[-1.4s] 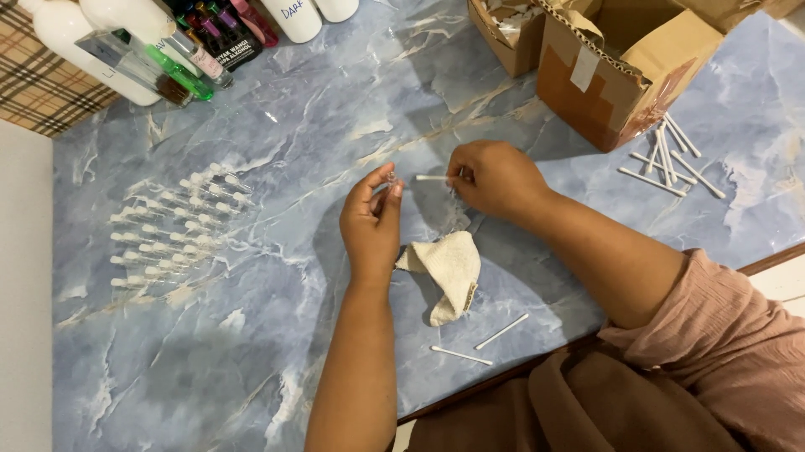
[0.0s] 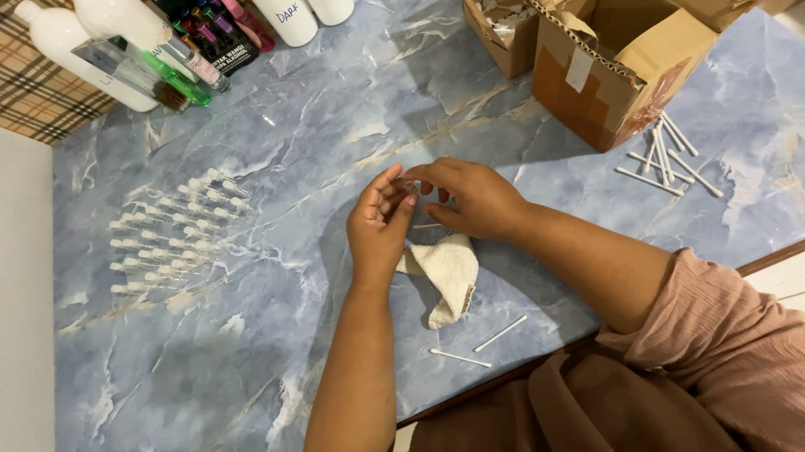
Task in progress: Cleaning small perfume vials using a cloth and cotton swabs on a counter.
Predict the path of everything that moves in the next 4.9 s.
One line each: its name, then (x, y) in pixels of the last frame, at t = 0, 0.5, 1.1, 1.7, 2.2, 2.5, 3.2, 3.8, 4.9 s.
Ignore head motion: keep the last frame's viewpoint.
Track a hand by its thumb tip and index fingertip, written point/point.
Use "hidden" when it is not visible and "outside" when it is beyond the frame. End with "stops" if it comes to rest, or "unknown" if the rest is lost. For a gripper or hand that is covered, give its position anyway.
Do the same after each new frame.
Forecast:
left hand: (416, 198)/(398, 166) (399, 192)/(390, 172) (401, 191)/(386, 167) (405, 194)/(392, 170) (410, 193)/(398, 171) (402, 187)/(397, 167) (406, 189)/(398, 159) (412, 194)/(398, 157) (388, 191)/(351, 159)
right hand: (429, 209)/(411, 176) (430, 204)/(410, 176) (427, 207)/(409, 178) (429, 207)/(412, 178) (432, 206)/(413, 178) (425, 199)/(410, 171) (426, 199)/(412, 171) (427, 198)/(414, 169) (436, 176)/(429, 144)

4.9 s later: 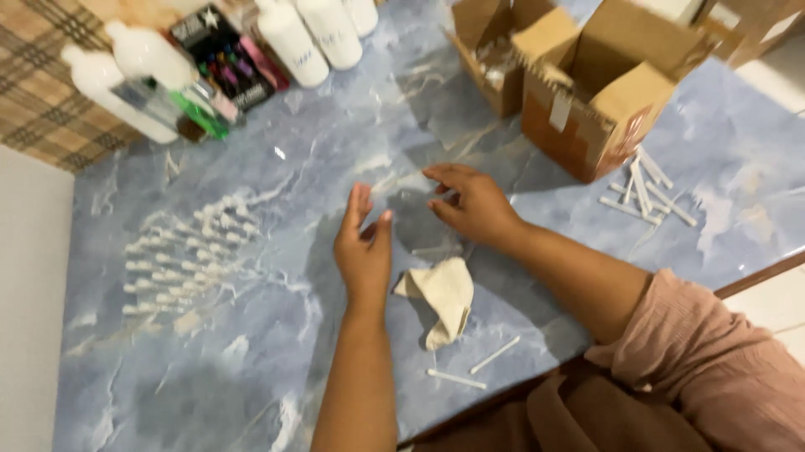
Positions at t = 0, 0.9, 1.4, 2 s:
left hand: (388, 216)/(355, 187) (486, 63)/(494, 57) (484, 55)/(482, 64) (467, 80)/(479, 82)
right hand: (432, 203)/(426, 175) (503, 34)/(503, 33) (510, 49)/(514, 53) (515, 48)/(517, 54)

